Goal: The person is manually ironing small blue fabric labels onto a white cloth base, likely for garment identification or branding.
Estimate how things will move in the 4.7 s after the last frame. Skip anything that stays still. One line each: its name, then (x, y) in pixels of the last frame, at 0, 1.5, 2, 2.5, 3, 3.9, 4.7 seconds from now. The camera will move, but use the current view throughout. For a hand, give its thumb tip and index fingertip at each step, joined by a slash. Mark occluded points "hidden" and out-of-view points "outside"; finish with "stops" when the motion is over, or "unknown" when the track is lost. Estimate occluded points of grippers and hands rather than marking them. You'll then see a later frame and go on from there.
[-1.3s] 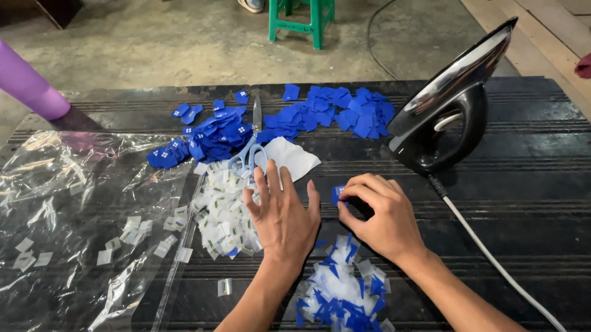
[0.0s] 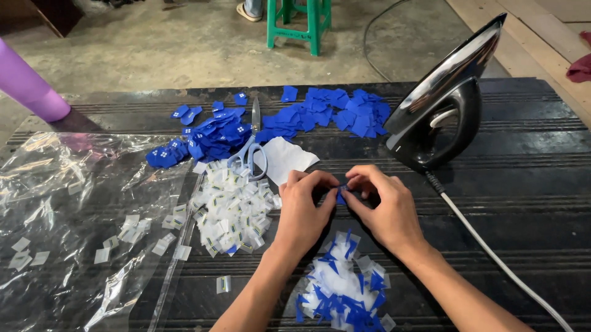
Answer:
small blue fabric piece: (341, 196) (337, 190) (334, 191) (334, 191) (273, 157) hidden hidden
left hand: (335, 193)/(337, 185) (329, 190)/(328, 173) (324, 188)/(328, 181) (327, 184)/(333, 179) (264, 157)/(268, 150) (304, 156)/(309, 147) (321, 177)/(318, 171)
right hand: (343, 196)/(346, 178) (354, 184)/(355, 182) (356, 270)/(355, 264) (347, 183)/(351, 200) (345, 187)/(352, 209) (337, 181)/(343, 196) (336, 173)/(342, 149)

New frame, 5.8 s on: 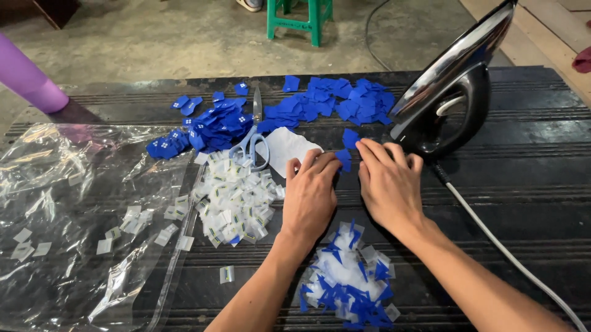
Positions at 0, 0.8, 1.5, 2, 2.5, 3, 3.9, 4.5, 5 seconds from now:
small blue fabric piece: (344, 160) (343, 158) (343, 168) (336, 171) (334, 177) stops
clear transfer label film: hidden hidden hidden hidden hidden hidden (345, 166) (346, 158) (353, 157)
left hand: (321, 178)/(341, 166) (318, 179)/(340, 170) (318, 179)/(342, 176) (319, 180)/(338, 180) (320, 174)/(328, 166) (250, 194)/(249, 186) (336, 163)/(340, 159) (341, 158)/(341, 153) (329, 173)/(330, 169)
right hand: (362, 167)/(358, 148) (339, 178)/(342, 180) (351, 241)/(345, 242) (340, 174)/(337, 164) (342, 174)/(340, 167) (350, 167)/(346, 161) (343, 172)/(348, 150) (347, 167)/(352, 157) (354, 164)/(355, 157)

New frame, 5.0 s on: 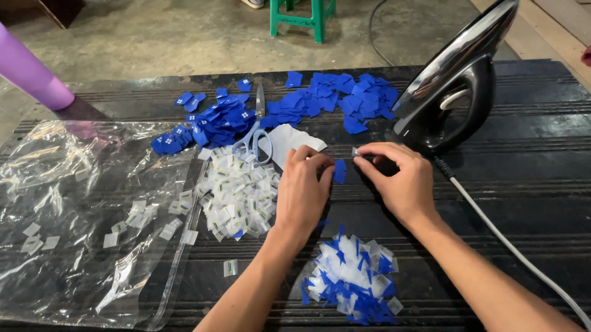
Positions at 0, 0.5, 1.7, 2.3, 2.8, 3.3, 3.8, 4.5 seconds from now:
white pressing cloth: (291, 142) (291, 142) (291, 142) (291, 142) (291, 142) (291, 142) (291, 142) (349, 153)
clear transfer label film: (356, 152) (338, 168) (339, 168) (341, 167) (340, 167) (340, 167) (340, 167) hidden
left hand: (331, 168)/(332, 164) (337, 179)/(333, 173) (337, 180)/(335, 173) (337, 181)/(335, 174) (338, 180)/(335, 173) (337, 178)/(334, 172) (314, 172)/(310, 167) (363, 193)/(358, 188)
right hand: (356, 159)/(358, 152) (345, 170)/(342, 166) (344, 167)/(340, 163) (347, 163)/(342, 159) (347, 163)/(343, 160) (351, 162)/(347, 159) (353, 160)/(348, 158) (369, 154)/(367, 153)

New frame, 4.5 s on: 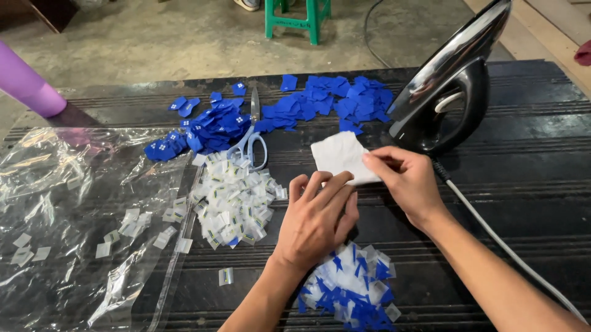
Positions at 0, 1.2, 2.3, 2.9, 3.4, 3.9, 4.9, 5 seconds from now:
black and chrome clothes iron: (449, 89) (449, 89) (446, 92) (438, 145) (437, 175) (433, 177) (430, 175) (426, 174)
white pressing cloth: (344, 158) (341, 175) (348, 178) (347, 178) (340, 179) (340, 183) stops
left hand: (359, 198)/(354, 193) (340, 183)/(332, 168) (340, 188)/(330, 167) (340, 190)/(330, 166) stops
right hand: (365, 158)/(363, 157) (348, 178)/(349, 173) (440, 109)/(480, 119) (427, 79)/(440, 124) (388, 137)/(424, 157) (381, 140)/(424, 161) (380, 143)/(415, 154) (377, 142)/(411, 157)

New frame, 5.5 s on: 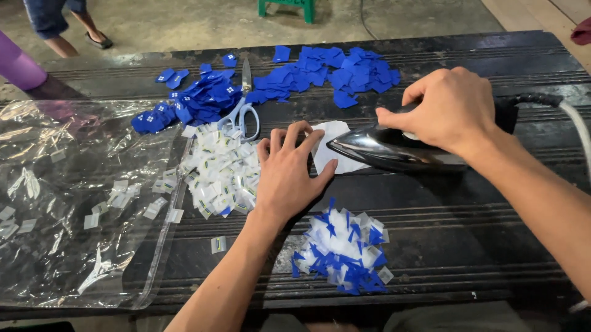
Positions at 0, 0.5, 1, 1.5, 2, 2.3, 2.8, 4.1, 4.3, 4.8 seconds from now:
black and chrome clothes iron: (423, 141) (425, 142) (440, 62) (444, 55) (439, 59) stops
white pressing cloth: (334, 152) (335, 151) (340, 147) (340, 147) (336, 141) (332, 136) (328, 127) (284, 115) stops
small blue fabric piece: hidden hidden hidden hidden hidden (333, 156) (328, 153) (340, 146) stops
left hand: (336, 161)/(323, 137) (335, 162)/(321, 139) (334, 160)/(323, 139) (350, 177)/(333, 154) (339, 161)/(329, 165) (329, 147)/(325, 151) (316, 134)/(311, 141) (316, 133)/(284, 125) (314, 130)/(288, 114) (337, 159)/(332, 143)
right hand: (373, 109)/(409, 126) (376, 109)/(408, 117) outside/(476, 43) (501, 31)/(476, 59) (507, 61)/(506, 70) (374, 128)/(382, 122) (338, 155)/(333, 154) (344, 153)/(347, 154) (341, 153)/(344, 153) (344, 148)/(345, 138)

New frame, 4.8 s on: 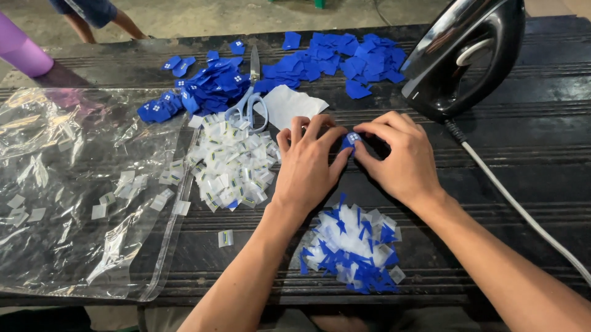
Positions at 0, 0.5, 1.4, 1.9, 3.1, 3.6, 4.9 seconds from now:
small blue fabric piece: (350, 141) (353, 140) (355, 130) (356, 130) (352, 139) (349, 138) (270, 78)
clear transfer label film: (353, 137) (355, 132) (356, 127) (357, 127) (357, 178) hidden hidden
left hand: (348, 152)/(343, 136) (348, 135)/(347, 131) (351, 136)/(353, 128) (348, 135)/(353, 129) (344, 134)/(348, 125) (342, 133)/(343, 129) (259, 74)/(264, 73)
right hand: (356, 142)/(357, 131) (356, 138)/(365, 121) (355, 136)/(359, 132) (354, 137)/(358, 130) (358, 179)/(357, 173) (361, 218)/(351, 215) (356, 136)/(356, 137)

